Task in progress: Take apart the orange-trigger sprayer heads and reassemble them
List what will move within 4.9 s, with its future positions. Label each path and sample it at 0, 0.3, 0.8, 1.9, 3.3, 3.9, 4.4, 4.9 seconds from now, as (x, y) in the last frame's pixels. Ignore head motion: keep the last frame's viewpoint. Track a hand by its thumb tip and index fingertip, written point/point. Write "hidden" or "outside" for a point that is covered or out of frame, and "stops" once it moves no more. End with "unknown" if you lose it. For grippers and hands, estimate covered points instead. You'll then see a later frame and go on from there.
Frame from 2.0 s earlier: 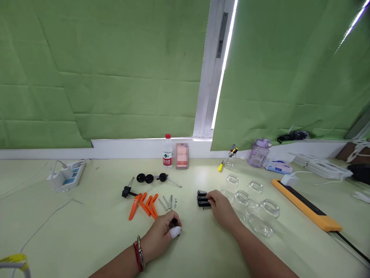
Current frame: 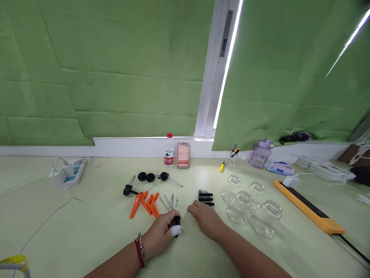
right hand: (194, 212)/(189, 214) (196, 210)/(191, 208) (201, 213)/(199, 212) (201, 212)/(199, 211) (200, 212)/(199, 220) (194, 212)/(191, 219) (188, 218)/(181, 222) (188, 219)/(180, 221)

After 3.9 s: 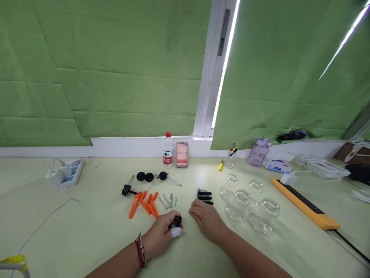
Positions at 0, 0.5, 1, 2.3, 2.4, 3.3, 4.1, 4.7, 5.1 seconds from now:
small metal spring: hidden hidden hidden hidden hidden hidden (196, 210) (182, 215) hidden
right hand: (193, 211)/(190, 218) (187, 217)/(180, 221) (186, 218)/(179, 220) (186, 218)/(179, 220) (186, 218)/(179, 220) (186, 218)/(178, 220) (204, 212)/(201, 215) (185, 216)/(181, 211) (184, 224)/(177, 223)

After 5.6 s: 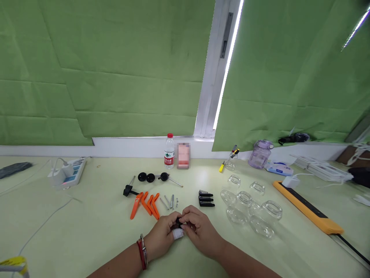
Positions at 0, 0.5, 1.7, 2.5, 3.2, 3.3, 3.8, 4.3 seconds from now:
black plastic sprayer tube: (178, 223) (180, 229) (180, 232) (177, 239) stops
black plastic sprayer tube: (207, 205) (207, 205) (203, 205) (187, 221) (180, 222) stops
small metal spring: hidden hidden hidden (207, 202) (204, 202) (204, 203) (197, 208) hidden
left hand: (187, 232)/(188, 226) (184, 232)/(184, 223) (172, 224)/(177, 226) (174, 224)/(181, 214) (182, 225)/(185, 225) stops
right hand: (186, 226)/(179, 224) (187, 228)/(179, 222) (207, 208)/(202, 209) (192, 225)/(187, 223) (208, 202)/(202, 202) (209, 203)/(202, 203) (201, 209)/(196, 210) (191, 215)/(185, 219)

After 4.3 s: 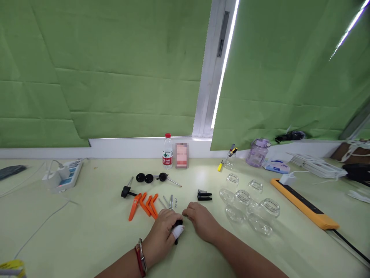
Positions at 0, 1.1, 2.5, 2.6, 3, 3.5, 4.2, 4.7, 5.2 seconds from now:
small metal spring: hidden (195, 217) hidden hidden hidden hidden hidden hidden (195, 209)
right hand: (190, 215)/(184, 219) (199, 215)/(194, 215) (196, 215)/(193, 219) (196, 216)/(193, 220) (194, 213)/(192, 220) (185, 218)/(181, 223) (185, 219)/(180, 221) (196, 205)/(192, 207) (200, 212)/(194, 209)

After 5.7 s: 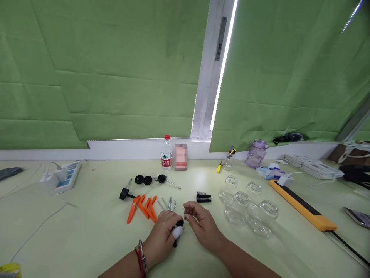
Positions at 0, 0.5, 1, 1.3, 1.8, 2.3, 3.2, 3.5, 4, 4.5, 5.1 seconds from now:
black plastic sprayer tube: (180, 223) (180, 223) (179, 224) (178, 223) (178, 223) (182, 228) (171, 234) (171, 235) (170, 231) hidden hidden
black plastic sprayer tube: (203, 200) (203, 200) (203, 200) (203, 200) (203, 200) (203, 200) (203, 200) (198, 200) (184, 225) (182, 221) (178, 221)
left hand: (181, 227)/(186, 226) (182, 227)/(185, 227) (183, 226)/(189, 223) (182, 225)/(185, 228) (181, 228)/(184, 228) (178, 239)/(180, 218) (169, 251)/(179, 223) (172, 253)/(181, 227) (177, 233)/(183, 219) (180, 228)/(185, 226) (181, 227)/(183, 228)
right hand: (188, 215)/(184, 208) (187, 220)/(182, 215) (186, 224)/(180, 222) (186, 225)/(179, 226) (184, 224)/(183, 224) (182, 219)/(185, 219) (193, 206)/(190, 205) (203, 203)/(198, 203) (187, 229)/(182, 229) (201, 203)/(195, 203) (202, 203)/(196, 203)

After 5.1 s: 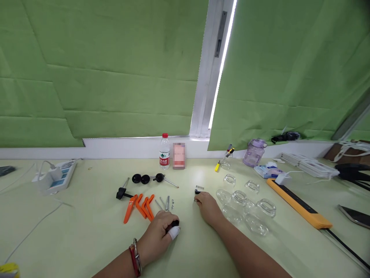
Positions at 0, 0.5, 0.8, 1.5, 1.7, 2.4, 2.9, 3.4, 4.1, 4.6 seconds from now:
small metal spring: (195, 200) (183, 212) (182, 215) hidden hidden (191, 214) (191, 214) (192, 213) hidden hidden
right hand: (200, 202)/(194, 202) (187, 214)/(181, 215) (185, 213)/(181, 217) (192, 212)/(188, 211) (193, 213)/(190, 212) (193, 214)/(190, 212) (193, 214)/(191, 211) (192, 208)/(191, 206) (195, 214)/(191, 216) (193, 217)/(191, 220)

